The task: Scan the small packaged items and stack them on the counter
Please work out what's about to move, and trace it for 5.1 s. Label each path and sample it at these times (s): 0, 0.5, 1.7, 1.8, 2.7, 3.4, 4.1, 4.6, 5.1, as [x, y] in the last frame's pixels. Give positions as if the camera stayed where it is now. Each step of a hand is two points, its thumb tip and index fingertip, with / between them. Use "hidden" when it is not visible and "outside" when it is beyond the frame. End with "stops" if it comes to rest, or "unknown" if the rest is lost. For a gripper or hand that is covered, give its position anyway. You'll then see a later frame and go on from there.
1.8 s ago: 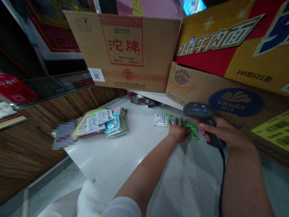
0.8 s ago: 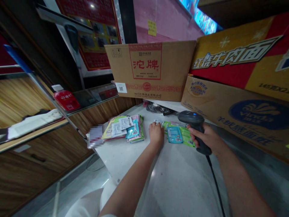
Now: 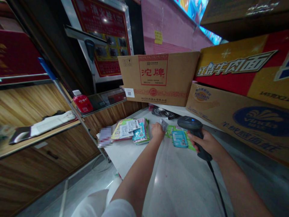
black barcode scanner: [194, 130] [181, 142] [184, 140] [184, 140] [188, 138] [201, 129] [198, 130] [176, 143] [174, 147]
silver sachet: [163, 125] [149, 141] [139, 136] [129, 129] [123, 126] stops
teal sachet: [180, 139] [180, 139] [180, 139] [180, 139] [180, 139] [180, 139] [175, 137] [133, 133] [131, 134]
left hand: [164, 132]/[159, 126] [149, 144]/[147, 142] [138, 139]/[135, 139] [129, 133]/[124, 132] [130, 133]/[129, 130] [166, 141]/[167, 138] [175, 141]/[171, 140] [137, 140]/[134, 143] [135, 140]/[133, 143]
right hand: [186, 134]/[188, 134] [176, 154]/[178, 147] [177, 149]/[180, 151] [178, 148]/[180, 150] [181, 147]/[186, 152] [192, 134]/[194, 134] [189, 136]/[191, 136] [170, 152]/[175, 151] [168, 157]/[171, 157]

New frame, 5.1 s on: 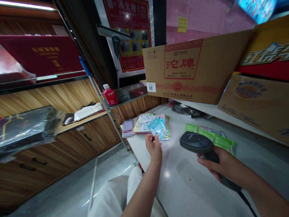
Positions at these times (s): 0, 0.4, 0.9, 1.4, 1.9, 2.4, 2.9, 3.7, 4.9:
black barcode scanner: [203, 148] [207, 145] [212, 143] [233, 133] [247, 131] [242, 133] [207, 144] [206, 146] [216, 139]
teal sachet: [157, 128] [164, 131] [155, 121] [160, 122] stops
green sachet: hidden hidden hidden [205, 135] [206, 135] [195, 126] [155, 126] [155, 126] [147, 120]
left hand: [156, 134]/[154, 137] [163, 134]/[160, 137] [153, 121]/[151, 121] [158, 124]/[158, 124] [203, 140]/[195, 138] [187, 131]/[186, 132] [155, 133]/[153, 133] [156, 133]/[154, 133] [141, 122]/[140, 122]
right hand: [196, 158]/[198, 158] [199, 155]/[200, 154] [203, 151]/[204, 150] [221, 140]/[222, 141] [231, 134]/[236, 139] [226, 137]/[228, 138] [199, 153]/[201, 152] [198, 155]/[199, 155] [206, 147]/[205, 147]

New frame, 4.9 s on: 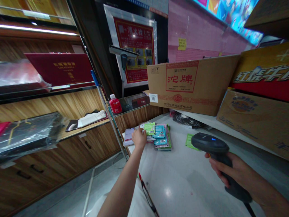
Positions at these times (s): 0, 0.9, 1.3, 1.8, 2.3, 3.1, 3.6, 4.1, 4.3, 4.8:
black barcode scanner: [216, 150] [230, 143] [228, 143] [207, 152] [202, 157] [204, 154] [207, 152] [212, 150] [221, 146] [250, 142]
green sachet: [190, 141] [195, 139] [193, 139] [154, 134] [153, 134] [146, 133] [157, 129] [158, 128] stops
left hand: [144, 131]/[143, 130] [196, 143]/[186, 139] [189, 142]/[188, 139] [154, 142]/[153, 142] [153, 143]/[153, 144] [147, 140]/[146, 140] [151, 128]/[151, 127] [162, 138]/[162, 133] [164, 138]/[163, 133] [206, 158]/[208, 155]
right hand: [207, 157]/[206, 158] [218, 146]/[221, 149] [217, 147]/[218, 150] [197, 159]/[199, 159] [193, 166]/[196, 167] [195, 163]/[197, 164] [198, 160]/[198, 161] [202, 157]/[203, 158] [211, 151]/[212, 153] [234, 145]/[239, 149]

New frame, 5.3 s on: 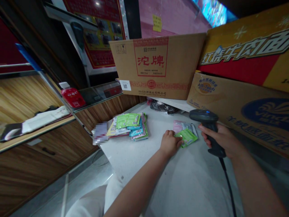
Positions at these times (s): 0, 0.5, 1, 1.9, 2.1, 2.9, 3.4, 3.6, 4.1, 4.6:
black barcode scanner: [208, 122] [199, 125] [176, 140] [166, 146] [158, 150] [160, 152] [170, 138] [186, 136] [204, 140] [179, 138]
green sachet: [186, 137] [165, 140] [125, 134] [111, 133] [108, 124] [124, 122] stops
silver sachet: [191, 129] [191, 129] [191, 129] [191, 129] [191, 129] [191, 129] [191, 129] [191, 129] [187, 130] [164, 136]
left hand: [184, 142]/[182, 139] [166, 141]/[163, 139] [132, 139]/[131, 137] [118, 138]/[118, 137] [112, 128]/[111, 127] [118, 124]/[118, 124] [142, 126]/[144, 125] [160, 138]/[163, 137] [190, 142]/[188, 133] [164, 142]/[160, 140]
right hand: [196, 126]/[203, 132] [188, 131]/[194, 135] [169, 150]/[171, 147] [158, 157]/[161, 153] [151, 160]/[153, 157] [156, 160]/[154, 156] [164, 143]/[165, 141] [179, 140]/[180, 139] [196, 142]/[196, 141] [172, 141]/[174, 141]

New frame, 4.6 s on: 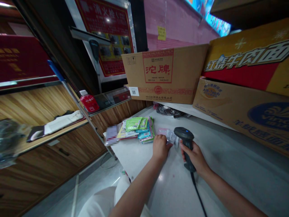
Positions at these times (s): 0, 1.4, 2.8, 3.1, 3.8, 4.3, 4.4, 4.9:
black barcode scanner: [186, 140] [181, 173] [191, 179] [193, 176] [199, 167] [203, 165] [203, 166] [204, 168]
silver sachet: [172, 138] [152, 157] [133, 126] stops
pink sachet: [163, 132] [163, 132] [163, 132] [163, 132] [163, 132] [169, 141] [170, 141] [174, 143]
left hand: [171, 144]/[167, 143] [148, 154]/[150, 152] [130, 128]/[128, 127] [129, 125]/[128, 124] [149, 129]/[150, 126] [170, 143]/[168, 141] [171, 144]/[168, 138] [172, 149]/[167, 137]
right hand: [179, 143]/[181, 143] [174, 183]/[177, 180] [186, 188]/[182, 184] [189, 185]/[184, 180] [191, 173]/[189, 170] [195, 169]/[192, 167] stops

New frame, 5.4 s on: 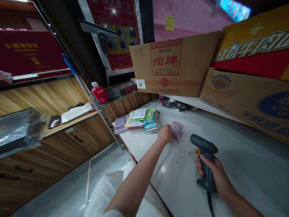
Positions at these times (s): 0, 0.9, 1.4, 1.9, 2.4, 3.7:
black barcode scanner: [206, 153] [191, 164] [192, 163] [203, 155] [201, 154] [200, 154]
pink sachet: [176, 131] [152, 134] [152, 134] [149, 134] [141, 111] [140, 113]
left hand: [174, 136]/[170, 131] [150, 139]/[150, 135] [150, 139]/[150, 135] [147, 136]/[147, 135] [136, 110]/[137, 109] [134, 114]/[134, 112]
right hand: [199, 154]/[196, 153] [185, 172]/[184, 170] [184, 171]/[184, 169] [200, 158]/[193, 155] [196, 156]/[191, 155] [195, 156]/[190, 156]

